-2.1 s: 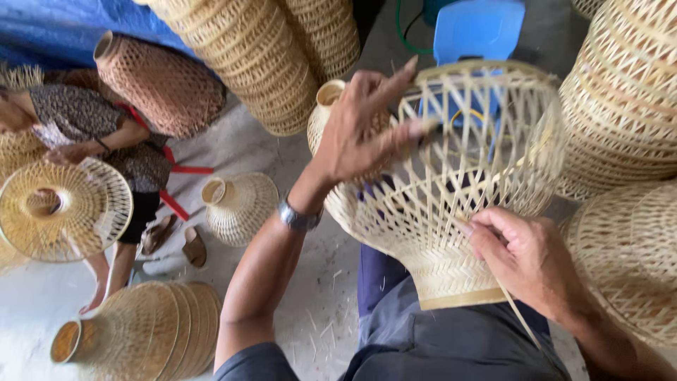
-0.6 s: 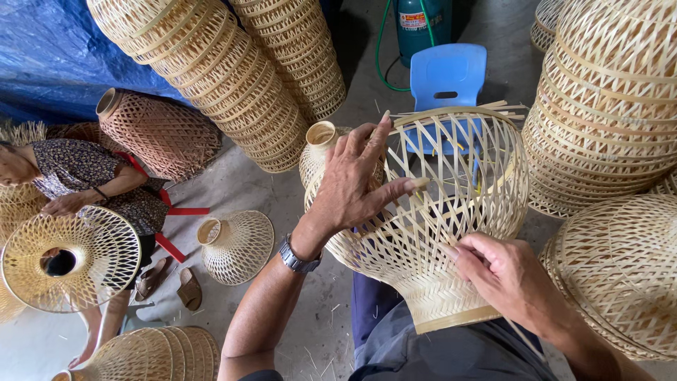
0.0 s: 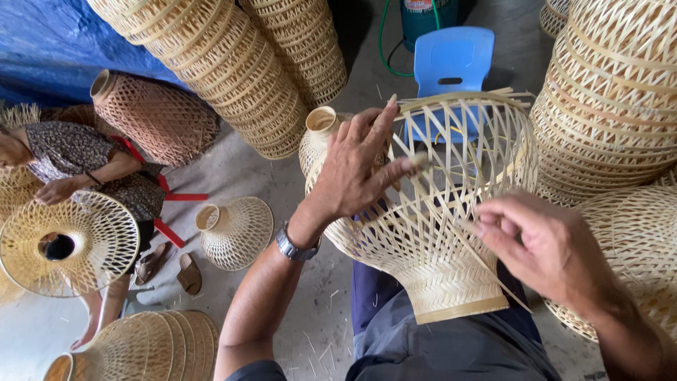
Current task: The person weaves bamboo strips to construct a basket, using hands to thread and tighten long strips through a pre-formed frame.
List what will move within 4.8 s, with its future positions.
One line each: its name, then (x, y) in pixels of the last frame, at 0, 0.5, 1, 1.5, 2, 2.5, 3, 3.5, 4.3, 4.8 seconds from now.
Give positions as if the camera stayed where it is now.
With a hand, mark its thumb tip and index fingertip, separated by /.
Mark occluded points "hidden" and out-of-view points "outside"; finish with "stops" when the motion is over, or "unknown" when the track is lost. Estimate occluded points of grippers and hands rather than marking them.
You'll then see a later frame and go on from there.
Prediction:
long thin bamboo strip: (465, 241) (455, 232) (455, 235) (451, 222) (453, 224) (452, 221) (453, 224) (454, 220) stops
left hand: (412, 166)/(391, 103) (401, 152)/(395, 103) (392, 141)/(395, 104) (391, 138)/(393, 100) (393, 142)/(397, 102) (391, 141)/(395, 100) (399, 149)/(396, 100) (396, 156)/(396, 100) (396, 155)/(386, 101) (397, 169)/(396, 127)
right hand: (478, 230)/(483, 222) (433, 187)/(434, 175) (417, 181)/(423, 162) (423, 169)/(419, 152) (408, 175)/(418, 167) (409, 173)/(412, 146) (417, 190)/(416, 170) (423, 186)/(419, 169) stops

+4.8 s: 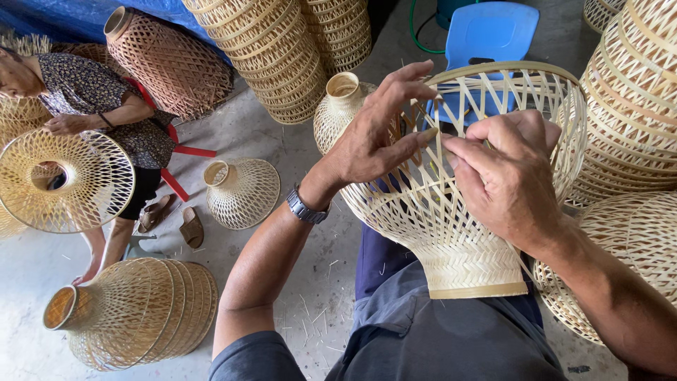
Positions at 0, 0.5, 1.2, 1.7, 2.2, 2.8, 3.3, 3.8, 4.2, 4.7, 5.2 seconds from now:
woven bamboo basket frame: (462, 180) (463, 182) (459, 179) (459, 180) (461, 180) (461, 176) (460, 174) (459, 165) (448, 155) (443, 148) (439, 148)
long thin bamboo strip: (482, 199) (487, 203) (499, 216) (510, 246) (511, 248) (524, 284) (506, 244) (507, 237) (495, 226) (505, 226) (507, 210)
left hand: (427, 140)/(434, 93) (438, 146)/(443, 132) (449, 155)/(436, 141) (450, 153)/(432, 143) (450, 155)/(431, 145) (451, 152)/(434, 145) (454, 162)/(437, 144) (454, 163)/(437, 136) (437, 142)/(409, 117) (418, 149)/(393, 108) (412, 146)/(388, 110)
right hand: (451, 161)/(448, 145) (447, 164)/(447, 150) (489, 200)/(504, 197) (490, 233)/(504, 228) (501, 234)/(494, 227) (486, 222)/(493, 225) (465, 199)/(473, 190) (475, 191)/(485, 186) (470, 199)/(481, 194) (465, 178)/(462, 177) (456, 167)/(459, 172)

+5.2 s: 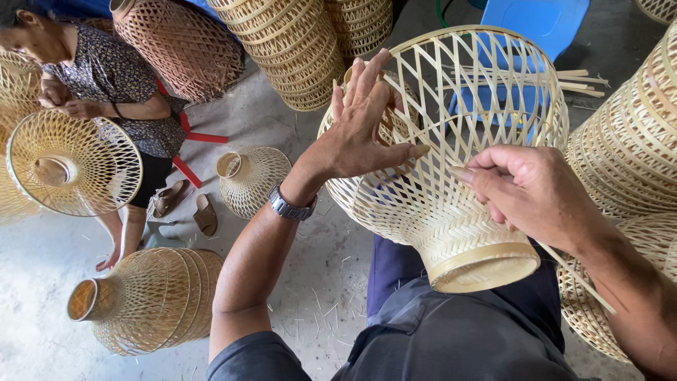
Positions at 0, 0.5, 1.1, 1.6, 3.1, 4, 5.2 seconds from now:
long thin bamboo strip: (518, 224) (506, 220) (510, 217) (503, 208) (510, 223) (508, 226) (514, 223)
left hand: (419, 152)/(395, 112) (415, 153)/(393, 110) (416, 150)/(390, 112) (418, 153)/(396, 113) (442, 159)/(434, 141) (421, 150)/(425, 137) (411, 149)/(421, 134)
right hand: (465, 177)/(468, 181) (464, 179)/(456, 168) (471, 175)/(458, 165) (473, 174)/(462, 161) (466, 185)/(464, 177) (461, 173)/(459, 170) (459, 173)/(454, 167)

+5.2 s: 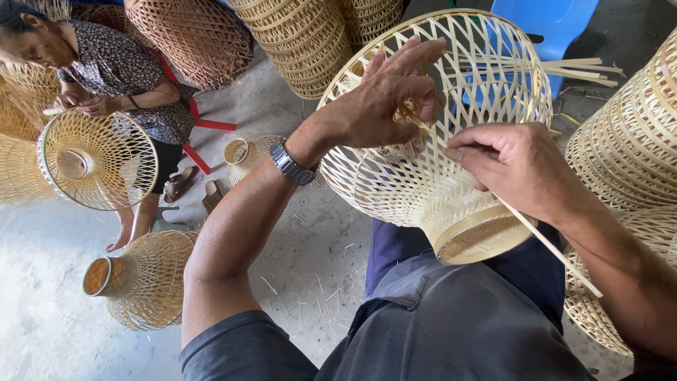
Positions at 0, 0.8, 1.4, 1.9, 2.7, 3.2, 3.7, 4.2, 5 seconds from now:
long thin bamboo strip: (510, 208) (507, 202) (481, 177) (477, 176) (479, 179) (496, 186) (518, 196) (502, 191) (493, 191)
left hand: (410, 134)/(420, 119) (414, 133)/(415, 121) (413, 137)/(414, 118) (410, 136)/(411, 118) (412, 142)/(416, 122) (405, 89)/(400, 40) (403, 88)/(374, 46) (385, 78)/(366, 40) (383, 72)/(380, 37)
right hand: (457, 158)/(452, 153) (460, 159)/(455, 150) (437, 138)/(443, 131) (433, 140)/(435, 125) (439, 140)/(444, 131) (448, 143)/(454, 139) (456, 151)/(460, 143) (426, 144)/(422, 120) (409, 109)/(401, 92)

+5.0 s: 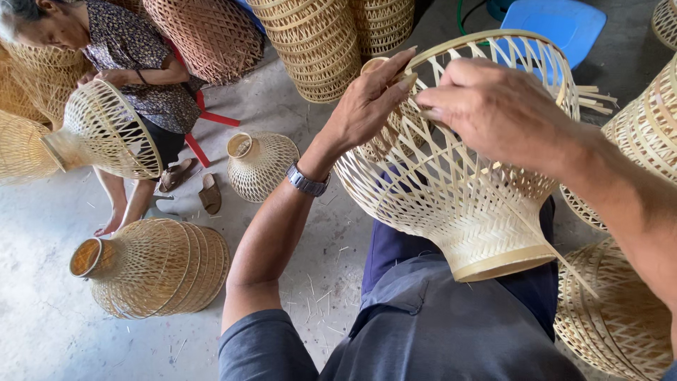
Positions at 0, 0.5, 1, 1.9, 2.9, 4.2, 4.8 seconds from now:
long thin bamboo strip: (508, 206) (496, 202) (492, 196) (493, 191) (495, 195) (525, 236) (542, 249)
left hand: (411, 82)/(410, 48) (410, 85)/(414, 48) (416, 100)/(415, 48) (411, 99)/(414, 49) (418, 112)/(414, 55) (439, 122)/(411, 53) (431, 122)/(410, 53)
right hand: (433, 120)/(427, 102) (427, 117)/(431, 113) (422, 112)/(426, 108) (435, 139)/(433, 120) (442, 141)/(441, 125) (489, 211)/(501, 208) (504, 209)/(502, 207)

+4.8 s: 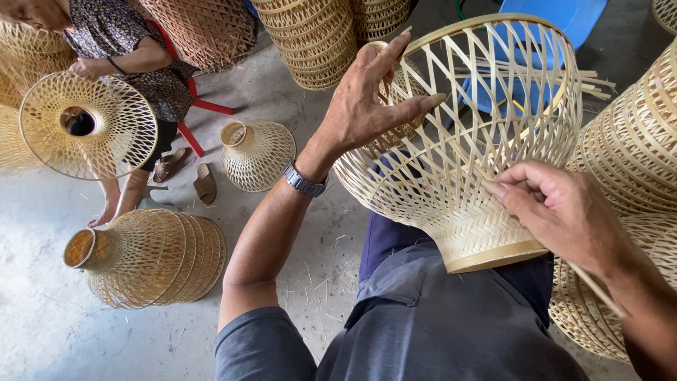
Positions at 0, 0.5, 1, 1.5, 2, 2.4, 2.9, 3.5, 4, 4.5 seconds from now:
woven bamboo basket frame: (462, 144) (461, 144) (459, 142) (456, 144) (465, 150) (472, 160) (471, 166) (475, 170) (479, 172) (484, 172)
long thin bamboo strip: (540, 235) (527, 224) (516, 214) (510, 202) (506, 191) (510, 178) (503, 176) (505, 179) (505, 179) (512, 183)
left hand: (426, 107)/(404, 34) (424, 111)/(403, 38) (420, 110)/(400, 35) (400, 72)/(401, 30) (406, 68)/(414, 38) (434, 64)/(450, 45) (433, 70)/(449, 62) (438, 82)/(455, 70) (440, 89)/(458, 73) (446, 94)/(463, 83)
right hand: (502, 195)/(499, 194) (497, 188)/(495, 191) (488, 179)/(490, 181) (496, 185)/(495, 186) (508, 190)/(517, 185) (445, 111)/(440, 94) (457, 124)/(451, 105) (457, 116)/(469, 110) (446, 124)/(453, 97) (453, 129)/(458, 109)

